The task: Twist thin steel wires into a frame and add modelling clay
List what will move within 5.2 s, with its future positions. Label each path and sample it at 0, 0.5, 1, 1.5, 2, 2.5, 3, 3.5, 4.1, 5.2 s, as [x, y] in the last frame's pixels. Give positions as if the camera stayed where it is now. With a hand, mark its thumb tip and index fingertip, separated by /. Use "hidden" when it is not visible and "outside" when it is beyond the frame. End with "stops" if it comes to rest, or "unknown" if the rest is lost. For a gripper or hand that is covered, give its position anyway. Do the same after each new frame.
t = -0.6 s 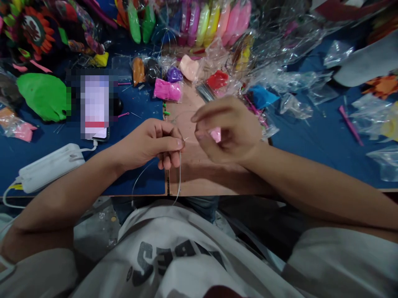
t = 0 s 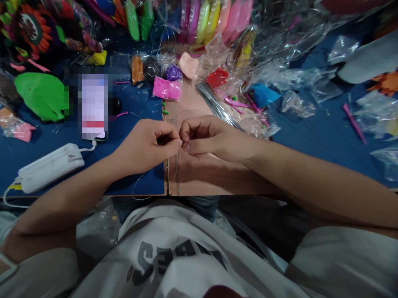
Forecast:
thin steel wire loop: [157, 172] [155, 171] [151, 172] [154, 171] [158, 167] [176, 172] [168, 171] [158, 185] [153, 178] [159, 169]
left hand: [176, 144]/[174, 152] [174, 143]/[179, 142] [179, 147]/[176, 144] [174, 137]/[175, 135] [174, 134]/[178, 134] [186, 142]/[173, 135] [185, 149]/[171, 139] [189, 149]/[162, 135] [181, 145]/[154, 135] [179, 142]/[167, 130]
right hand: [176, 152]/[189, 147] [178, 145]/[187, 142] [179, 150]/[183, 147] [184, 136]/[185, 133] [174, 131]/[183, 144] [182, 132]/[188, 139] [180, 134]/[187, 146] [183, 142]/[181, 146] [176, 139]/[177, 134] [184, 123]/[190, 122]

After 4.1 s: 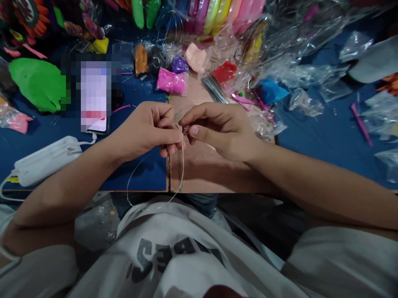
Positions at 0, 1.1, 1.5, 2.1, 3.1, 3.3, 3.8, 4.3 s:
thin steel wire loop: [157, 174] [162, 165] [154, 192] [138, 188] [133, 186] [136, 184] [141, 183] [146, 194]
left hand: [187, 139]/[159, 128] [184, 137]/[172, 124] [191, 186]/[195, 172] [171, 186]/[186, 180] [176, 191]/[179, 187] [179, 189]/[181, 186] [184, 175]/[185, 182] [189, 173]/[190, 181]
right hand: [184, 132]/[183, 128] [191, 116]/[197, 116] [145, 104]/[132, 73] [88, 113]/[105, 95] [89, 115]/[84, 84] [87, 123]/[85, 92] [85, 129]/[85, 100] [100, 146]/[98, 124]

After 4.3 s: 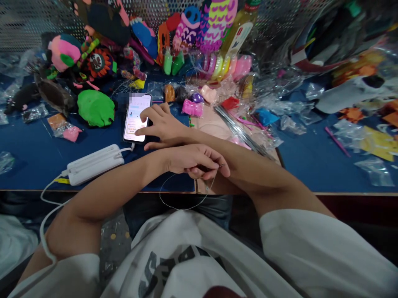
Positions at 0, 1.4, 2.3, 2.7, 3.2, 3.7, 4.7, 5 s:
thin steel wire loop: [185, 190] [194, 172] [195, 198] [193, 194] [190, 173] [213, 175] [189, 168] [187, 172]
left hand: [224, 169]/[226, 176] [229, 151]/[216, 157] [238, 197]/[224, 188] [234, 189]/[221, 180] [215, 144]/[210, 144] [205, 147]/[211, 142] [226, 158]/[211, 162] [218, 156]/[204, 162]
right hand: [142, 150]/[136, 135] [153, 102]/[157, 90] [141, 153]/[133, 135] [140, 154]/[134, 137] [219, 91]/[209, 110] [209, 130]/[214, 142] [194, 126]/[192, 125] [143, 127]/[141, 101]

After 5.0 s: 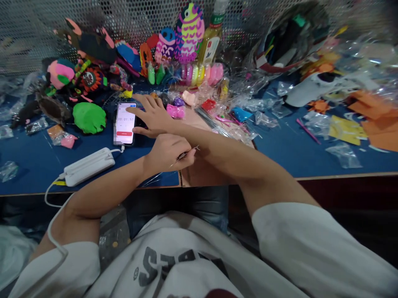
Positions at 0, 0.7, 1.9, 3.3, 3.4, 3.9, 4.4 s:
thin steel wire loop: [168, 167] [168, 164] [168, 154] [170, 150] [169, 150] [164, 149] [161, 148]
left hand: [192, 150]/[183, 157] [192, 148]/[184, 155] [189, 138]/[184, 146] [196, 135]/[194, 135] [195, 135]/[194, 134] [189, 130]/[188, 134] [199, 130]/[188, 135]
right hand: [131, 131]/[129, 109] [131, 132]/[128, 113] [191, 133]/[195, 139] [192, 131]/[198, 139] [192, 130]/[197, 138] [192, 129]/[192, 135] [193, 135]/[192, 139]

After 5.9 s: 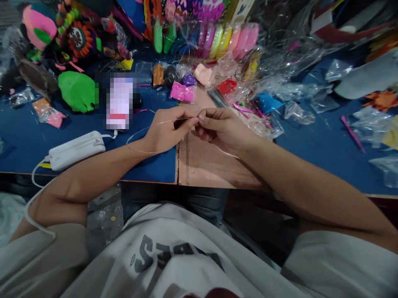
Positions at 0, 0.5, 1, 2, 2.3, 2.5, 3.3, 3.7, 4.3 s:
thin steel wire loop: [157, 135] [152, 126] [151, 120] [159, 121] [156, 121] [154, 122] [157, 119] [158, 120] [149, 126]
left hand: [200, 119]/[195, 125] [209, 109]/[192, 123] [203, 103]/[186, 116] [207, 121]/[196, 124] [204, 108]/[189, 117] [205, 115]/[189, 122] [203, 126]/[191, 128] [200, 123]/[192, 126] [195, 113]/[185, 119]
right hand: [192, 119]/[200, 125] [196, 118]/[202, 126] [205, 104]/[199, 116] [193, 130]/[205, 130] [197, 121]/[200, 115] [204, 109]/[200, 119] [199, 134]/[200, 131] [201, 123]/[199, 127] [215, 101]/[206, 102]

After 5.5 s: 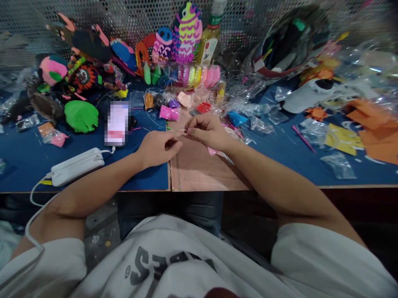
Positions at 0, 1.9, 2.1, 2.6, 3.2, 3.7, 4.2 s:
thin steel wire loop: [155, 138] [161, 138] [161, 140] [162, 141] [164, 142] stops
black and green hand tool: [290, 37] [290, 17] [277, 46] [228, 106] [207, 130] [208, 128] [213, 125]
left hand: [180, 144]/[176, 149] [179, 156]/[181, 155] [178, 155]/[181, 154] [180, 153]/[184, 148] [181, 152]/[183, 152] [184, 152]/[185, 151] [183, 152]/[186, 150]
right hand: [185, 133]/[189, 135] [276, 32]/[296, 18] [266, 47]/[290, 38] [211, 111]/[219, 118] [190, 137]/[201, 142] [196, 131]/[208, 141] [207, 117]/[202, 134]

